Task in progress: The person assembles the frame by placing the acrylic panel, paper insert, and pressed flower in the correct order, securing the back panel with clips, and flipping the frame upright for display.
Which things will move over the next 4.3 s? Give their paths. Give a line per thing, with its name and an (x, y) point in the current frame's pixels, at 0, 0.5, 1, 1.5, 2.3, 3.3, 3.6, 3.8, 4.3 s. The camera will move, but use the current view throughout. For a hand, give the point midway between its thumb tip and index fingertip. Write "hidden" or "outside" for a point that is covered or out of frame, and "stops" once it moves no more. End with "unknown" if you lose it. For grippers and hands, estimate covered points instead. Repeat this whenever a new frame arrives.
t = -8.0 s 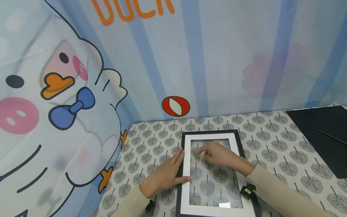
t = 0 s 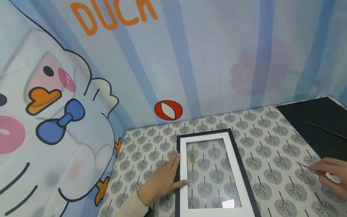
green pressed fern sprig: (304, 166) (265, 157) (238, 154) (216, 162) (215, 167) stops
right hand: (298, 161) (264, 156) (236, 151) (215, 161) (213, 167) (212, 169) (212, 168) stops

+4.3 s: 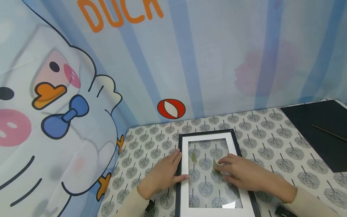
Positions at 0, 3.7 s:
left hand: (184, 159) (296, 137)

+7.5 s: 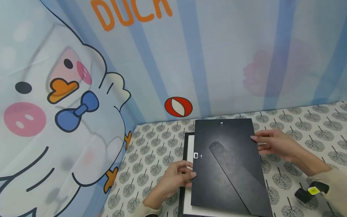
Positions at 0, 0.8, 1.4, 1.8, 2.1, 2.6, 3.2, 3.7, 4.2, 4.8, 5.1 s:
black frame back panel: (227, 164) (219, 171) stops
left hand: (194, 166) (186, 171) (185, 168) (184, 168) (184, 169) (187, 171) (187, 171) (187, 171) (187, 171) (186, 170) (185, 163)
right hand: (248, 134) (236, 140) (235, 140) (234, 140) (233, 140) (233, 142) (232, 143) (227, 158) (230, 167) (234, 156) (234, 155)

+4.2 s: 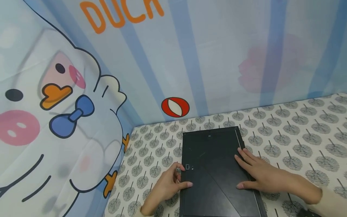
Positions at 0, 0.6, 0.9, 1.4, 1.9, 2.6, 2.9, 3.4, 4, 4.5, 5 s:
left hand: (187, 171) (186, 170) (185, 163) (186, 150) (188, 152) (189, 153) (189, 154) (190, 153) (190, 154) (190, 154) (191, 151)
right hand: (230, 165) (233, 154) stops

